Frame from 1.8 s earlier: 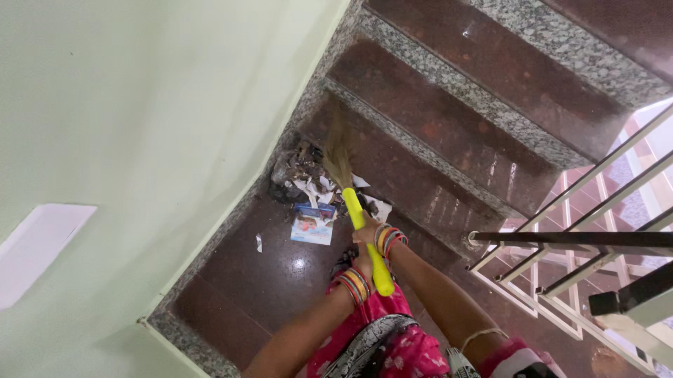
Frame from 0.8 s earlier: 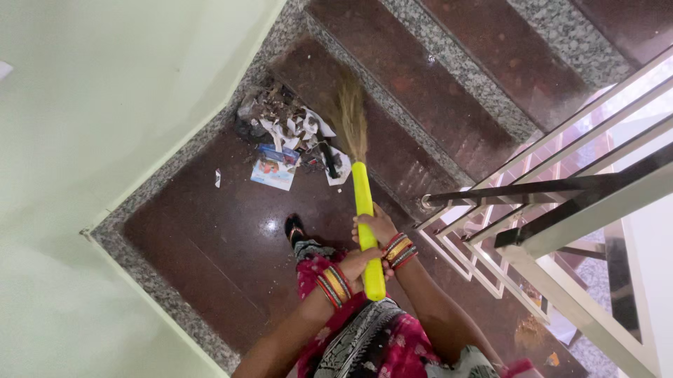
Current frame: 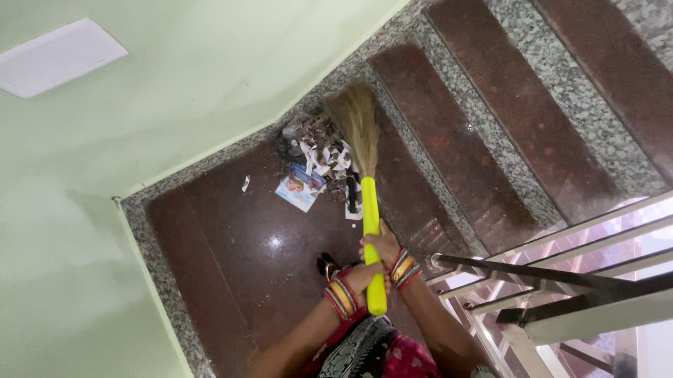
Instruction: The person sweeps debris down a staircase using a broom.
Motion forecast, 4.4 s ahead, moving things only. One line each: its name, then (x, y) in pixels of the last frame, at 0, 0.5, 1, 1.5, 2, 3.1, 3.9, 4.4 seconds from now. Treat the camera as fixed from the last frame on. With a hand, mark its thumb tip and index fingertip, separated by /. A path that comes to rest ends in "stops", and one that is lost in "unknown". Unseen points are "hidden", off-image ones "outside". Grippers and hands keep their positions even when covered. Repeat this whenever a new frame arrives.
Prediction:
grass broom with yellow handle: (369, 191) (346, 164) (348, 158) (358, 161) (350, 183) (339, 230) (365, 264) (354, 272)
pile of dust and paper scraps: (318, 158) (318, 158) (308, 143) (314, 145) (317, 154) (281, 207) (281, 232) (281, 232)
left hand: (384, 267)/(384, 271) (384, 220)/(386, 224) (370, 188)/(374, 193) (405, 205)/(415, 211) (382, 214)/(390, 219) (383, 261)/(395, 265) (399, 314)/(405, 325) (379, 309)/(386, 316)
right hand: (364, 240)/(374, 222) (355, 204)/(356, 193) (357, 192)/(359, 172) (383, 198)/(378, 176) (367, 216)/(361, 202) (365, 263)/(356, 242) (374, 302)/(378, 275) (359, 303)/(360, 298)

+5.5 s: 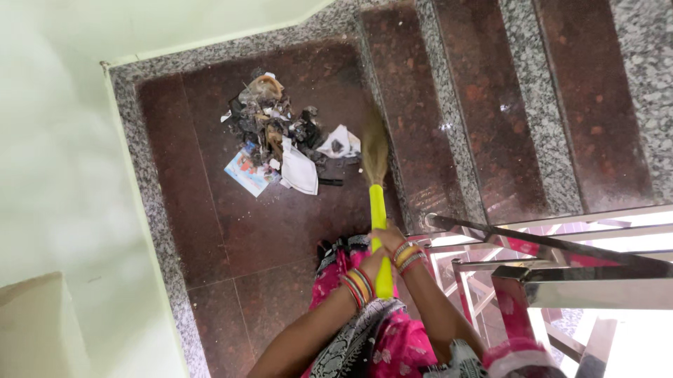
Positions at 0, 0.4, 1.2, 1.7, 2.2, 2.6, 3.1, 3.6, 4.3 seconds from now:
grass broom with yellow handle: (376, 195) (316, 209) (349, 206) (341, 201) (365, 181) (353, 147) (347, 122) (351, 82) (323, 107)
left hand: (385, 251)/(391, 261) (343, 257)/(347, 267) (374, 265)/(384, 279) (358, 246)/(363, 258) (370, 216)/(371, 227) (374, 199)/(379, 209) (372, 173)/(379, 180) (375, 126)/(381, 133) (351, 147)/(361, 153)
right hand: (365, 233)/(367, 227) (321, 248)/(322, 236) (352, 253)/(352, 233) (339, 240)/(342, 238) (350, 210)/(353, 206) (355, 185)/(356, 174) (355, 164)/(356, 150) (357, 122)/(358, 113) (329, 148)/(332, 149)

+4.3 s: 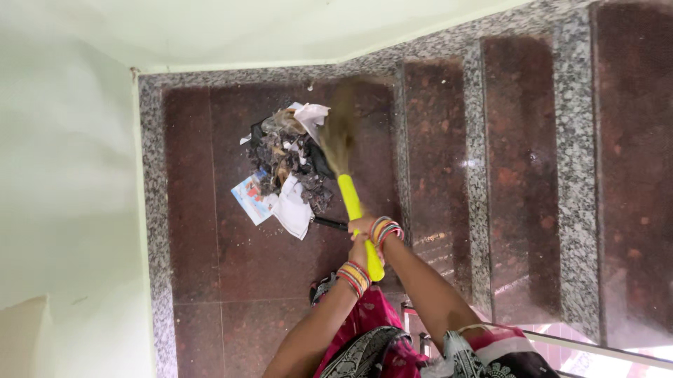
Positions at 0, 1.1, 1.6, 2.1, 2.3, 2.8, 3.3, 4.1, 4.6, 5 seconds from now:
grass broom with yellow handle: (345, 182) (335, 262) (307, 321) (300, 321) (302, 327) (349, 288) (364, 259) (400, 150) (312, 152) (353, 155)
pile of dust and paper scraps: (286, 163) (236, 252) (210, 281) (214, 271) (210, 274) (239, 206) stops
left hand: (366, 230)/(375, 240) (363, 306)/(370, 321) outside (336, 363)/(345, 376) outside (356, 319)/(361, 331) (385, 326)/(389, 327) (424, 224)/(427, 230) (351, 192)/(361, 200) (385, 203)/(389, 209)
right hand: (343, 227)/(346, 226) (341, 304)/(343, 284) outside/(327, 345) (311, 370)/(310, 346) outside/(318, 352) (331, 313)/(338, 311) (363, 311)/(358, 297) (400, 198)/(403, 182) (329, 191)/(328, 182) (354, 191)/(358, 184)

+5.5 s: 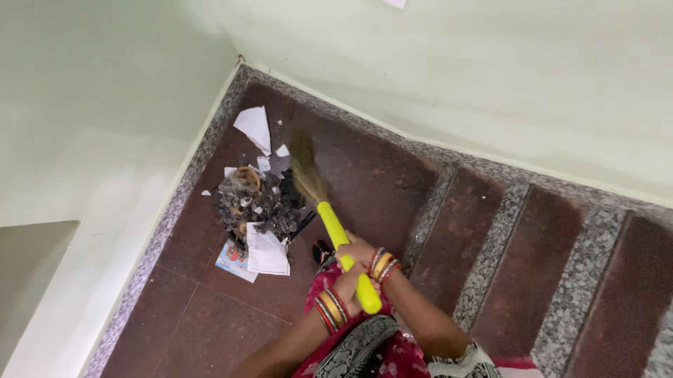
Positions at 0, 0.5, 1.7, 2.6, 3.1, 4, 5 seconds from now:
grass broom with yellow handle: (327, 213) (330, 197) (357, 136) (315, 121) (311, 121) (311, 168) (340, 202)
pile of dust and paper scraps: (258, 208) (258, 208) (258, 208) (258, 208) (258, 208) (258, 208) (251, 222)
left hand: (362, 262)/(369, 270) (356, 236)/(361, 243) (401, 168)/(410, 172) (352, 143)/(364, 147) (345, 141)/(358, 144) (337, 180)/(358, 173) (373, 209)/(391, 195)
right hand: (338, 254)/(337, 241) (331, 230)/(332, 218) (379, 169)/(374, 157) (336, 150)/(333, 137) (330, 148)/(329, 142) (334, 187)/(333, 181) (369, 213)/(358, 208)

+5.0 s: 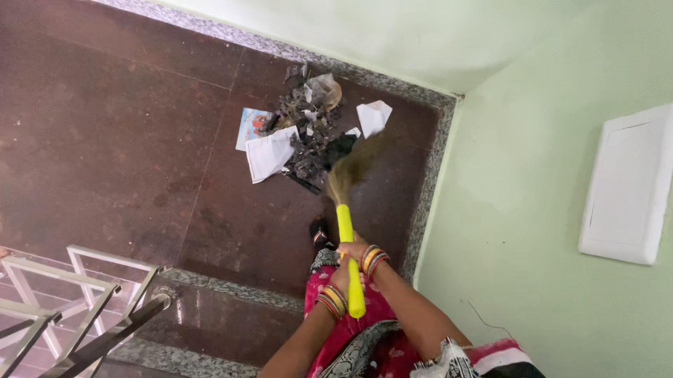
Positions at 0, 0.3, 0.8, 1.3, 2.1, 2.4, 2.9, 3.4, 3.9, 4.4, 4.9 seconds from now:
grass broom with yellow handle: (344, 214) (340, 202) (315, 214) (256, 192) (293, 220) (352, 215) (344, 223) (379, 240) (400, 225) (377, 212) (389, 218)
pile of dust and paper scraps: (303, 128) (292, 128) (299, 127) (259, 117) (248, 115) (254, 109) stops
left hand: (343, 251)/(361, 267) (348, 262)/(367, 281) (318, 251)/(332, 264) (274, 244)/(296, 260) (304, 272)/(322, 285) (351, 274)/(368, 291) (346, 274)/(361, 294) (373, 275)/(385, 293) (388, 277)/(396, 298) (374, 259)/(386, 281) (379, 252)/(390, 268)
right hand: (338, 248)/(340, 234) (341, 252)/(344, 229) (311, 246)/(316, 233) (266, 237)/(269, 219) (298, 263)/(304, 243) (346, 262)/(352, 242) (340, 264)/(347, 245) (365, 266)/(370, 260) (386, 265)/(395, 252) (371, 250)/(375, 238) (374, 245)/(383, 236)

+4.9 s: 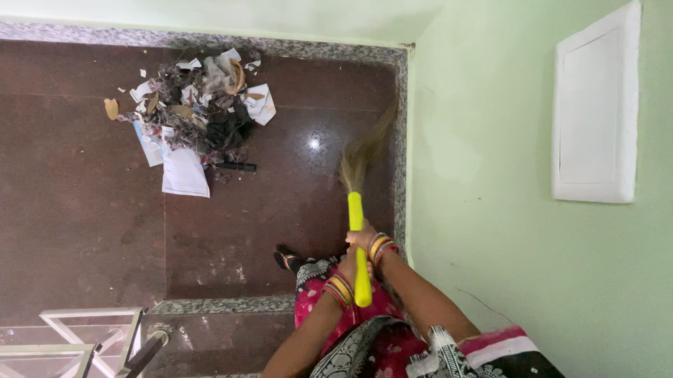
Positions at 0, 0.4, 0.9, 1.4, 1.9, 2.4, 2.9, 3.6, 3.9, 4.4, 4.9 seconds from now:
grass broom with yellow handle: (355, 203) (371, 178) (338, 204) (364, 168) (266, 144) (244, 128) (174, 95) (153, 49) (125, 114) (303, 203) (278, 155)
pile of dust and paper scraps: (198, 116) (198, 116) (198, 116) (198, 116) (151, 93) (139, 94) (73, 70) (18, 65) (70, 60) stops
left hand: (353, 242)/(368, 255) (371, 241)/(383, 258) (344, 257)/(362, 275) (359, 198)/(372, 216) (292, 199)/(312, 214) (257, 168)/(278, 178) (226, 134)/(253, 133) (213, 101)/(255, 85) (239, 201)/(261, 180) (310, 193)/(301, 169) (303, 121)/(311, 110)
right hand: (347, 235)/(355, 222) (367, 229)/(375, 207) (336, 249)/(343, 223) (347, 196)/(352, 193) (277, 192)/(285, 165) (247, 164)/(252, 149) (211, 133)/(203, 109) (219, 95)/(214, 86) (183, 140)/(192, 141) (324, 148)/(320, 158) (336, 109)/(317, 126)

